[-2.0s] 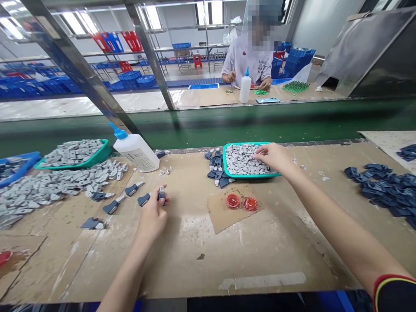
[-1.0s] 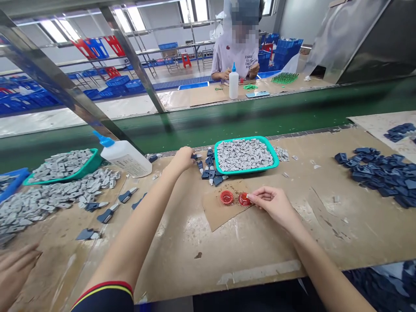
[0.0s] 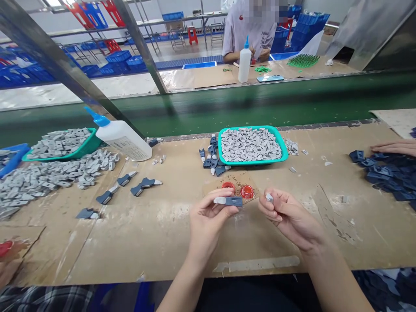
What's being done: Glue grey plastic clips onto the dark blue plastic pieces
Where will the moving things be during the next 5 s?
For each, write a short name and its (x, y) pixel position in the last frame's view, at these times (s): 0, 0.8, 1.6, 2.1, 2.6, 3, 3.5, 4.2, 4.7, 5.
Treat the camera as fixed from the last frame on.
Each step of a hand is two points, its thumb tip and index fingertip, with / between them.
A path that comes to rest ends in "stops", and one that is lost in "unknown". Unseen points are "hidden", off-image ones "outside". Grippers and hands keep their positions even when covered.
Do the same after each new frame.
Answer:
dark blue plastic piece: (231, 201) (240, 207) (235, 207) (227, 196) (158, 191) (149, 183) (150, 189) stops
dark blue plastic piece: hidden hidden hidden hidden hidden hidden (207, 164) (198, 172) (211, 187) (236, 197)
small grey plastic clip: (269, 197) (246, 207) hidden hidden hidden hidden hidden hidden hidden hidden
small grey plastic clip: hidden hidden hidden hidden hidden hidden (266, 181) (250, 189) (253, 188) (256, 193)
left hand: (238, 207)/(231, 197) (244, 212)/(239, 198) (242, 212)/(238, 195) (225, 198)/(227, 183) (162, 196)/(162, 181) (147, 194)/(147, 175) (212, 168)/(210, 160) (197, 175)/(195, 165) (215, 189)/(215, 181) (242, 203)/(235, 191)
right hand: (268, 194)/(271, 206) (246, 206)/(251, 207) (244, 200)/(254, 189) (316, 165)/(286, 173) (257, 151)/(257, 152) (238, 156)/(241, 158) (264, 178)/(264, 180) (251, 189)/(253, 192) (254, 188)/(256, 191) (258, 192)/(260, 196)

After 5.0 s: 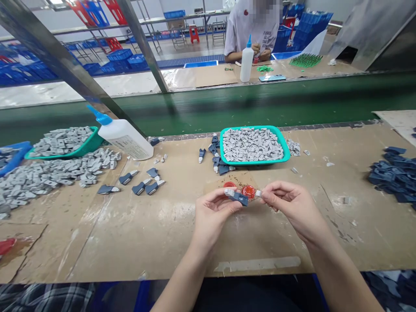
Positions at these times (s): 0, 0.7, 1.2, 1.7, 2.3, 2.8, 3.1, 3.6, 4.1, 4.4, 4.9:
dark blue plastic piece: (239, 198) (242, 201) (174, 185) hidden hidden hidden (155, 187) stops
dark blue plastic piece: (202, 154) (202, 154) (202, 154) (202, 154) (194, 156) (188, 166) (210, 186) (240, 203) (238, 207) (226, 200) (150, 202)
small grey plastic clip: (258, 193) (249, 204) hidden hidden hidden hidden hidden hidden hidden hidden hidden
small grey plastic clip: hidden hidden hidden hidden (255, 188) (250, 193) (257, 193) (249, 203) (247, 209) hidden hidden
left hand: (244, 204)/(237, 191) (249, 209)/(245, 191) (177, 190)/(177, 176) (173, 164)/(175, 155) (194, 158)/(199, 159) (187, 165)/(186, 159) (211, 188)/(207, 180) (243, 206)/(237, 194) (244, 210)/(239, 193) (233, 204)/(231, 187) (158, 206)/(159, 192)
right hand: (260, 193)/(262, 196) (245, 203)/(253, 199) (253, 152)/(251, 151) (251, 145)/(252, 150) (255, 188)/(253, 188) (252, 190)/(266, 189) (260, 190)/(278, 192) (251, 199)/(274, 197) (244, 209)/(260, 202) (259, 169)/(262, 180) (243, 147)/(244, 146)

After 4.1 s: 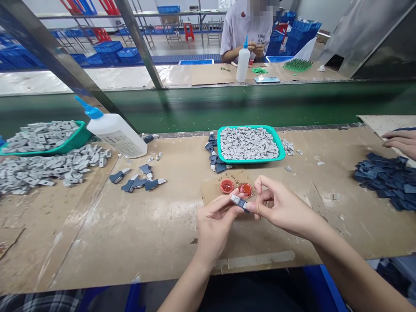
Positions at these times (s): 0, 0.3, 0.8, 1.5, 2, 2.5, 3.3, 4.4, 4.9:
dark blue plastic piece: (240, 203) (228, 196) (147, 200) (145, 198) (143, 196) (143, 196) (143, 196) hidden hidden
dark blue plastic piece: hidden hidden hidden (212, 143) (181, 160) (186, 181) (238, 198) (173, 186) (138, 186)
small grey plastic clip: hidden hidden hidden hidden (259, 155) (249, 188) (247, 198) hidden hidden
left hand: (244, 207)/(239, 190) (233, 201)/(230, 184) (154, 205)/(155, 191) (204, 151)/(214, 151) (182, 163)/(185, 153) (188, 179)/(188, 171) (243, 202)/(230, 193) (179, 192)/(177, 176) (180, 157)/(185, 148)
right hand: (243, 206)/(259, 198) (259, 166)/(261, 177) (240, 146)/(241, 145) (250, 147)/(252, 147) (258, 155)/(257, 158) (248, 186)/(252, 190) (248, 195)/(252, 199) (258, 144)/(254, 142) (244, 145)/(244, 148)

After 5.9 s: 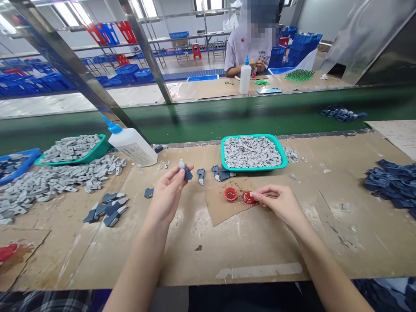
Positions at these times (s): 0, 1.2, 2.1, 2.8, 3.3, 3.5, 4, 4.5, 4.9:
dark blue plastic piece: (186, 172) (237, 207) (152, 205) (150, 208) stops
dark blue plastic piece: (201, 175) (201, 175) (201, 175) (198, 176) (188, 176) (185, 179) (213, 191) (241, 203) (242, 209)
small grey plastic clip: (252, 194) (244, 208) hidden hidden hidden hidden hidden hidden hidden
small grey plastic clip: hidden hidden hidden (264, 169) (256, 194) (253, 194) (253, 195) (252, 204) hidden
left hand: (187, 170)/(188, 164) (239, 210)/(233, 202) (159, 212)/(157, 194) (194, 179)/(202, 171) (191, 179)/(194, 175) (182, 178)/(188, 174) (212, 195)/(209, 188) (243, 207)/(237, 198) (244, 213)/(243, 203)
right hand: (252, 193)/(255, 196) (242, 207)/(251, 210) (252, 149)/(255, 146) (265, 168)/(263, 169) (258, 193)/(257, 194) (254, 195)/(257, 196) (255, 194)/(258, 197) (253, 206)/(258, 207) (244, 213)/(255, 209)

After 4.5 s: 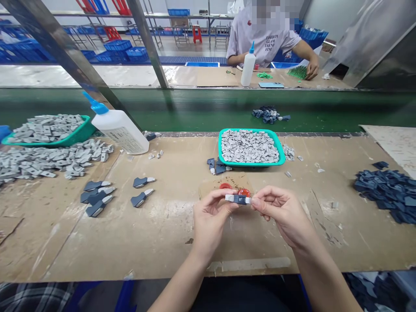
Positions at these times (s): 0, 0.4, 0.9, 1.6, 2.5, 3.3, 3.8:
dark blue plastic piece: (239, 199) (240, 205) (167, 186) (143, 187) stops
dark blue plastic piece: hidden hidden hidden (209, 162) (202, 181) (232, 200) (223, 190)
small grey plastic clip: hidden hidden hidden (244, 136) (247, 195) (239, 202) hidden
left hand: (239, 203)/(233, 194) (240, 210)/(239, 199) (173, 194)/(171, 176) (211, 170)/(216, 167) (202, 181)/(204, 177) (234, 203)/(229, 193) (229, 200)/(224, 181)
right hand: (250, 203)/(253, 204) (240, 209)/(250, 206) (245, 143)/(246, 145) (242, 136)/(242, 140) (248, 195)/(250, 198) (242, 203)/(243, 204) (227, 195)/(237, 196)

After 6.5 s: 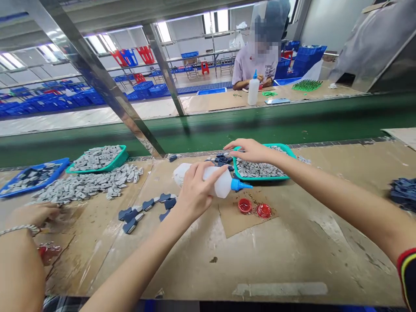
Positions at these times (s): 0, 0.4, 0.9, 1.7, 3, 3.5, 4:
white glue bottle with blue nozzle: (207, 179) (223, 181) (230, 180) (230, 180) hidden (150, 159) (150, 159)
dark blue plastic piece: hidden hidden hidden hidden (200, 168) (194, 169) (199, 197)
small grey plastic clip: hidden hidden hidden (320, 185) (282, 203) (273, 206) (270, 207)
left hand: (205, 188)/(225, 168) (220, 186)/(247, 176) (230, 185)/(254, 180) (225, 186)/(254, 177) unknown
right hand: (232, 154)/(225, 152) (276, 163)/(273, 159) (275, 158)/(276, 160) (325, 185)/(316, 185) (285, 203)/(283, 204) (275, 205)/(275, 208) (272, 206)/(273, 209)

